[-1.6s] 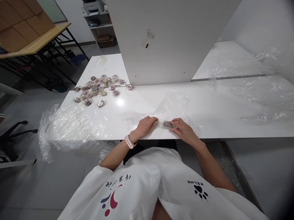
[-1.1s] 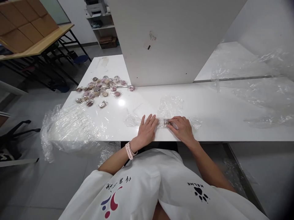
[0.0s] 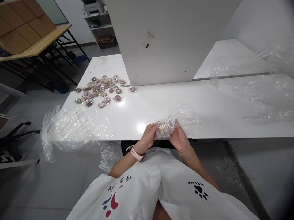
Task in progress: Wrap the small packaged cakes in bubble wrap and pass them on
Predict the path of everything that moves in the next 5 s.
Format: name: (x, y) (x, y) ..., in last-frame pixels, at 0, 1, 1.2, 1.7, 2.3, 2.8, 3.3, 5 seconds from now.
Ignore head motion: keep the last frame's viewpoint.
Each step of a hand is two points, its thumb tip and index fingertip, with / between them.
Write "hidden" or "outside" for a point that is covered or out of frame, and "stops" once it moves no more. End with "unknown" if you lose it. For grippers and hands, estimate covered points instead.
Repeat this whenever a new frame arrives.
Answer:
bubble-wrapped bundle of brown cakes: (164, 128) (156, 135) (159, 132) (194, 106) (196, 77) hidden hidden hidden
clear bubble wrap sheet: (266, 101) (266, 101) (266, 101) (266, 101) (266, 101) (248, 101) (159, 113) (170, 119)
left hand: (163, 122)/(164, 126) (162, 127)/(161, 128) (160, 126)/(160, 127) (141, 125)/(141, 120) (141, 126)/(142, 121) (142, 126)/(142, 121) (136, 114)/(138, 118) (151, 160)/(158, 148)
right hand: (175, 119)/(168, 121) (165, 142)/(152, 139) (167, 136)/(155, 134) (193, 108)/(197, 106) (197, 78)/(202, 70) (206, 110)/(210, 105) (184, 114)/(188, 111) unknown

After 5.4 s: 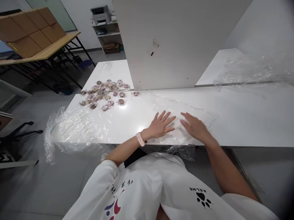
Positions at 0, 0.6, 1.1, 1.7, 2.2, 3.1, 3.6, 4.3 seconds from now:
clear bubble wrap sheet: (178, 122) (165, 117) (165, 117) (165, 117) (165, 117) (168, 111) (168, 108) (166, 120)
packaged purple cake: (121, 101) (121, 102) hidden hidden (162, 124) (159, 120) (160, 113) (159, 125)
packaged purple cake: (136, 93) (136, 93) (140, 93) (129, 95) (168, 128) (168, 128) (171, 114) (169, 125)
left hand: (171, 128)/(174, 117) (125, 103)/(124, 98) (139, 95)/(141, 93) (126, 99)/(129, 94) (160, 135)/(163, 120) (147, 107)/(148, 109) (160, 122)/(162, 112) (156, 123)/(155, 119)
right hand: (184, 119)/(183, 113) (168, 106)/(169, 100) (169, 105)/(168, 100) (169, 105)/(168, 100) (176, 108)/(174, 102) (186, 109)/(185, 112) (169, 122)/(168, 111) (173, 124)/(172, 120)

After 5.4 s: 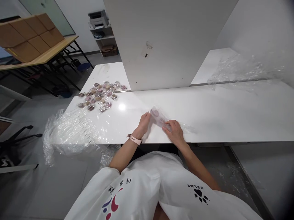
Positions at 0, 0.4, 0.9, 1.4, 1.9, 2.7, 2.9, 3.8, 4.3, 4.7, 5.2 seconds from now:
clear bubble wrap sheet: (160, 119) (163, 121) (162, 124) (159, 128) (207, 90) (195, 82) (195, 82) (195, 82) (195, 82) hidden hidden
clear bubble wrap sheet: hidden hidden hidden hidden (247, 65) (243, 78) (229, 97) (178, 115) (158, 116) stops
pair of packaged brown cakes: hidden hidden hidden hidden hidden (115, 102) (115, 102) (115, 102) (116, 104) (121, 106) (158, 125)
right hand: (164, 126)/(165, 124) (161, 126)/(161, 125) (163, 121)/(160, 121) (161, 130)/(156, 122) (211, 84)/(216, 82) (218, 97)/(216, 97) (201, 120)/(198, 119) (240, 77)/(241, 75) (162, 127)/(159, 119) (171, 112)/(164, 111) (167, 112)/(164, 108)

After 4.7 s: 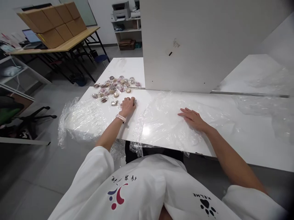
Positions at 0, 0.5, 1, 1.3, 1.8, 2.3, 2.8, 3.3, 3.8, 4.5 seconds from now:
clear bubble wrap sheet: (177, 122) (177, 122) (187, 119) (193, 122) (196, 121) (182, 119) (178, 119) (176, 118) (174, 124) (178, 137)
pair of packaged brown cakes: (133, 102) (169, 129) (167, 126) (167, 126) (167, 126) (177, 133) (178, 128) (174, 125) (175, 130) hidden
left hand: (134, 105)/(134, 100) (170, 133)/(174, 122) (138, 141)/(144, 140) (149, 109)/(149, 113) (180, 127)/(180, 123) (173, 136)/(173, 131) (169, 130)/(169, 125) (164, 118)/(162, 119) (160, 128)/(167, 122) unknown
right hand: (185, 118)/(178, 115) (180, 117)/(177, 112) (181, 148)/(176, 147) (181, 141)/(179, 142) (199, 148)/(196, 148) (181, 141)/(177, 130) (185, 122)/(183, 124) (179, 129)/(177, 125) (179, 127)/(179, 126) (180, 132)/(176, 126)

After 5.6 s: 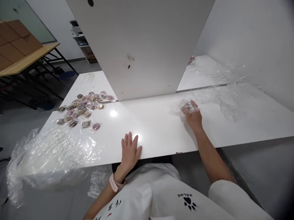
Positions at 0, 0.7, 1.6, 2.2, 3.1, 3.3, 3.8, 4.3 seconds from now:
clear bubble wrap sheet: (188, 108) (182, 88) (182, 88) hidden hidden hidden hidden hidden
clear bubble wrap sheet: (227, 101) (227, 101) (148, 132) (156, 128) (168, 126) (155, 128) (167, 131) (166, 131)
packaged purple cakes: (96, 126) (96, 126) (96, 126) (97, 125) (103, 117) (122, 117) (149, 138) (157, 143)
left hand: (141, 145)/(140, 135) (138, 147)/(137, 135) (139, 138)/(138, 128) (100, 128)/(99, 120) (104, 116)/(102, 113) (120, 117)/(119, 111) (152, 139)/(153, 132) (148, 158)/(156, 144)
right hand: (185, 107)/(192, 101) (189, 94)/(196, 86) (164, 129)/(160, 127) (156, 147)/(150, 144) (148, 142)/(147, 133) (136, 144)/(133, 138) (185, 138)/(186, 132) (190, 158)/(180, 146)

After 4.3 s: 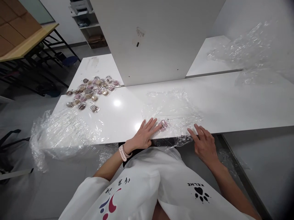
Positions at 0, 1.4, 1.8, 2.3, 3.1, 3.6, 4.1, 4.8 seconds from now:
clear bubble wrap sheet: (171, 117) (169, 112) (166, 112) (163, 114) (161, 113) (161, 110) (158, 110) (164, 117)
packaged purple cakes: (164, 125) (161, 119) (159, 120) (158, 115) (157, 114) (156, 111) (153, 109) (161, 118)
left hand: (154, 139)/(164, 125) (159, 123)/(158, 117) (150, 118)/(152, 115) (152, 116)/(152, 110) (149, 113)/(147, 119) (147, 111)/(146, 115) (148, 110)/(147, 105) (159, 117)/(160, 117)
right hand: (195, 140)/(186, 129) (163, 120)/(160, 115) (161, 120)/(161, 115) (161, 114)/(162, 118) (174, 116)/(168, 111) (173, 111)/(169, 106) (157, 116)/(157, 109) (172, 112)/(158, 117)

